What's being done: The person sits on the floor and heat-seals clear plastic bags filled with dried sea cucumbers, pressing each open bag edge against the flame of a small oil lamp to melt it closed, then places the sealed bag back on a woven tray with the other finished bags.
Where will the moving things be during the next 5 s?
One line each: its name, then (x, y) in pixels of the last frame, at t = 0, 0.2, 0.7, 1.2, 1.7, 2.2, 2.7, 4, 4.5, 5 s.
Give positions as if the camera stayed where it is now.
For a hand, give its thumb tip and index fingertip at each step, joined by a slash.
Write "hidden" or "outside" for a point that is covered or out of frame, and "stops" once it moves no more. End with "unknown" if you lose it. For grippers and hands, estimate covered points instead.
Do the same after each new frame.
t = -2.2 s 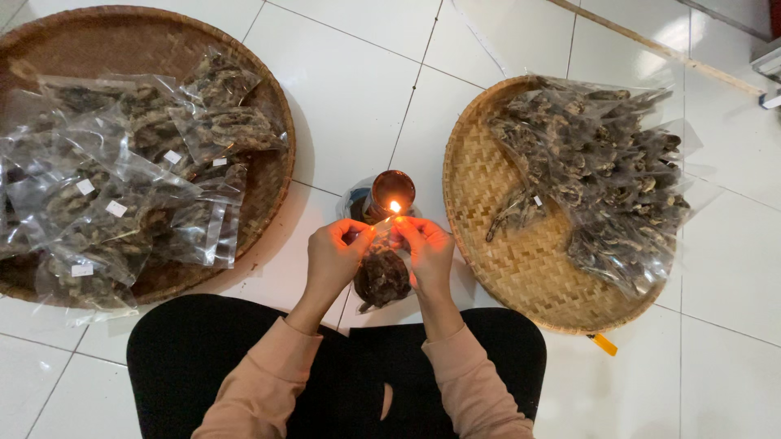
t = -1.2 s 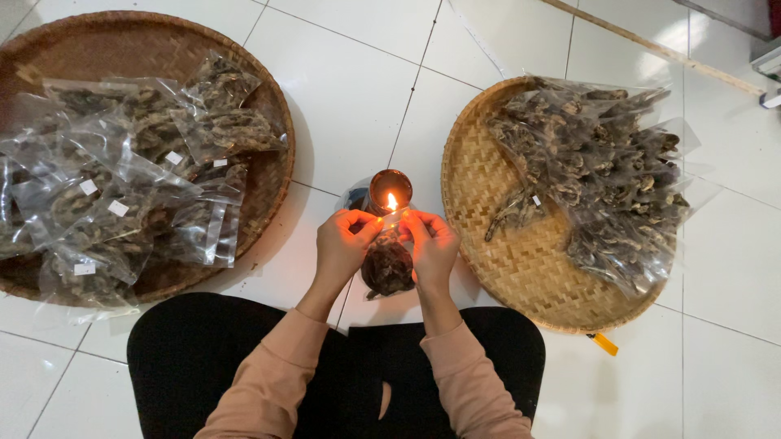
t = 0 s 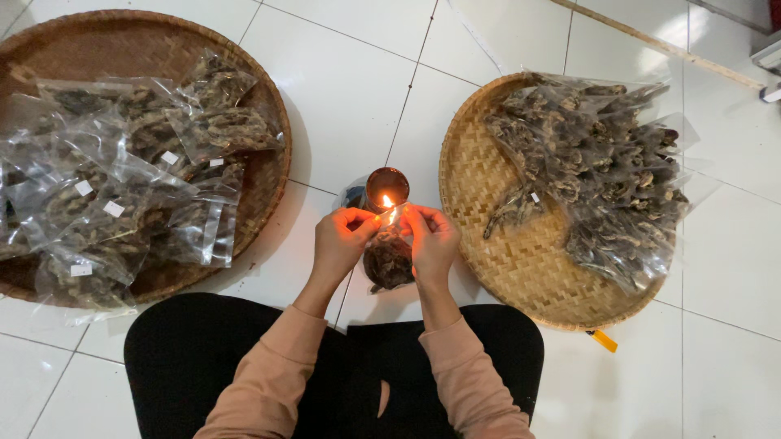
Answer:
clear plastic bag of dried sea cucumbers: (389, 259) (390, 259) (393, 257) (396, 255) (399, 253) (403, 250) (409, 261) stops
left hand: (375, 221)/(372, 220) (374, 221)/(371, 222) (373, 222)/(370, 222) (371, 221)/(369, 221) (371, 221)/(370, 222) (374, 225)/(372, 226) (387, 245)/(380, 243) (357, 228)/(365, 230) stops
right hand: (412, 209)/(410, 209) (414, 209)/(411, 209) (420, 206)/(417, 206) (423, 206)/(420, 206) (428, 205)/(426, 206) (431, 204)/(428, 205) (444, 229)/(440, 225) (422, 212)/(417, 212) (426, 206)/(421, 208) (425, 206)/(420, 207)

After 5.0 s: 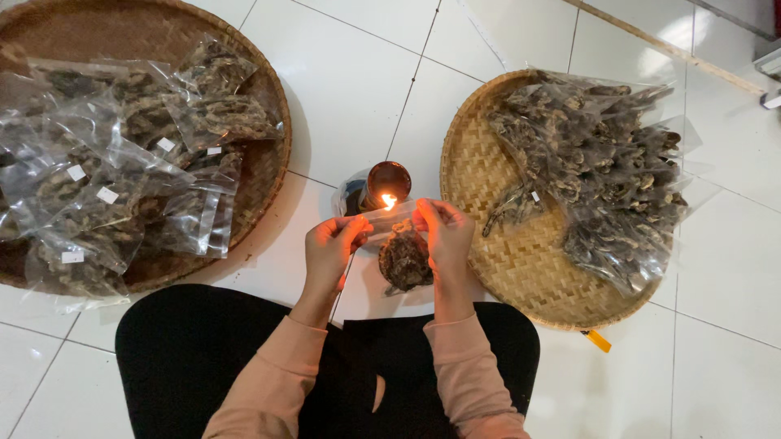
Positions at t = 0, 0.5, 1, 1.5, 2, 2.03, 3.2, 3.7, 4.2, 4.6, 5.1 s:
clear plastic bag of dried sea cucumbers: (404, 254) (409, 251) (410, 251) (414, 250) (417, 249) (416, 249) (423, 248) (426, 248) (427, 246) (410, 245) (390, 248)
left hand: (358, 220)/(363, 221) (363, 219)/(369, 221) (364, 219)/(369, 221) (371, 217)/(374, 218) (372, 214)/(377, 214) (373, 214)/(377, 214) (383, 213)/(385, 215) (386, 213)/(389, 214) (386, 212)/(389, 212) (364, 211)/(369, 209) (341, 217)/(343, 215)
right hand: (424, 201)/(420, 202) (431, 199)/(428, 200) (433, 199)/(429, 200) (440, 197)/(436, 201) (443, 196)/(440, 199) (444, 196)/(440, 199) (451, 197)/(448, 198) (456, 196)/(452, 198) (456, 196)/(452, 198) (433, 191)/(429, 193) (409, 192)/(405, 193)

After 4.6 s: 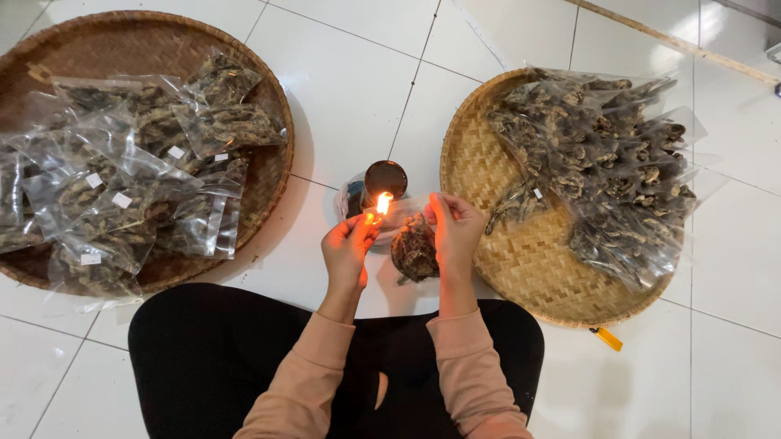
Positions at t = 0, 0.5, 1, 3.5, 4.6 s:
clear plastic bag of dried sea cucumbers: (414, 245) (394, 249) (350, 282) hidden hidden
clear plastic bag of dried sea cucumbers: (517, 202) (517, 202) (517, 202) (517, 202) (492, 306)
left hand: (368, 213)/(373, 211) (346, 219)/(347, 218) (315, 272)/(313, 265) (169, 213)/(132, 200) (451, 264)/(472, 283)
right hand: (435, 192)/(432, 194) (411, 193)/(408, 194) (399, 261)/(398, 246) (616, 254)/(646, 255) (533, 283)/(543, 293)

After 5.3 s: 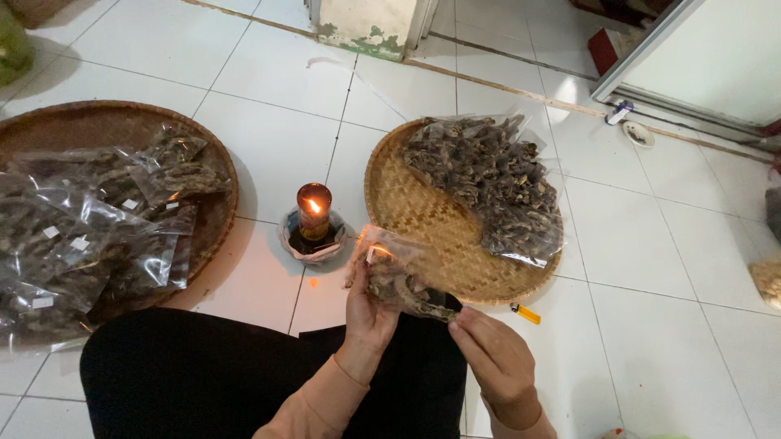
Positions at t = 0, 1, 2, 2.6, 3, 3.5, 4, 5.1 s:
clear plastic bag of dried sea cucumbers: (403, 283) (390, 281) (398, 275) (390, 273) (386, 271) (397, 280) (394, 284) (437, 333)
left hand: (359, 265)/(379, 251) (355, 260)/(381, 246) (378, 269)/(400, 260) (379, 270)/(396, 258) (350, 260)/(384, 246) (369, 270)/(403, 258) (373, 272)/(402, 262) (433, 340)/(442, 286)
right hand: (460, 342)/(460, 324) (468, 324)/(467, 322) (466, 290)/(462, 276) (451, 300)/(443, 286) (441, 316)/(448, 288) (467, 298)/(475, 299) (460, 318)/(448, 289) (487, 244)/(470, 231)

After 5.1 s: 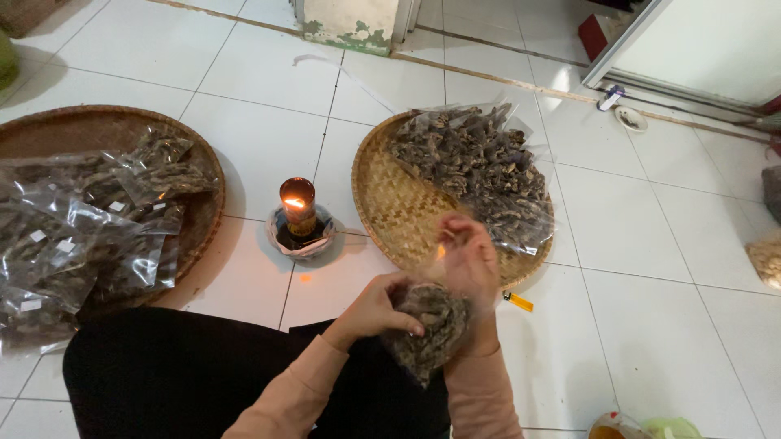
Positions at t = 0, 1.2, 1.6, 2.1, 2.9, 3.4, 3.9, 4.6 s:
clear plastic bag of dried sea cucumbers: (430, 324) (418, 289) (516, 240) (495, 234) (442, 266) (436, 276) (427, 275) (385, 273)
left hand: (423, 331)/(432, 277) (402, 276)/(403, 264) (394, 255)/(387, 229) (452, 302)/(421, 228) (442, 302)/(434, 229) (432, 298)/(433, 253) (432, 300)/(433, 257) (351, 250)/(352, 237)
right hand: (472, 232)/(455, 221) (452, 276)/(450, 269) (553, 214)/(553, 214) (529, 211)/(530, 213) (475, 241)/(475, 231) (434, 263)/(442, 242) (473, 264)/(465, 240) (428, 241)/(432, 248)

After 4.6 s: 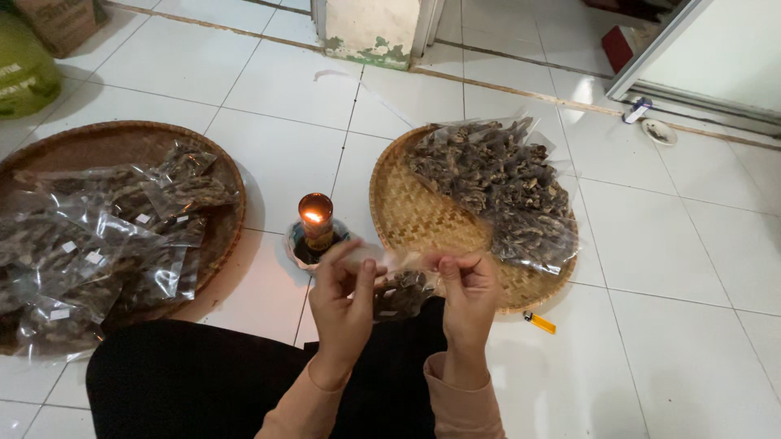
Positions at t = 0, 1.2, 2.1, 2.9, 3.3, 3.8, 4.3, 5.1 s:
clear plastic bag of dried sea cucumbers: (400, 290) (378, 321) (384, 319) (386, 312) (363, 328) (354, 293) (357, 303) (351, 312)
left hand: (366, 266)/(368, 253) (345, 296)/(345, 279) (339, 309)/(348, 291) (356, 309)/(357, 280) (350, 308)/(351, 305) (345, 284)/(344, 280) (335, 287)/(333, 282) (317, 275)/(322, 279)
right hand: (445, 258)/(449, 265) (413, 298)/(414, 287) (423, 295)/(427, 280) (407, 294)/(393, 287) (369, 306)/(363, 300) (366, 270)/(359, 269) (373, 269)/(368, 275) (352, 256)/(347, 259)

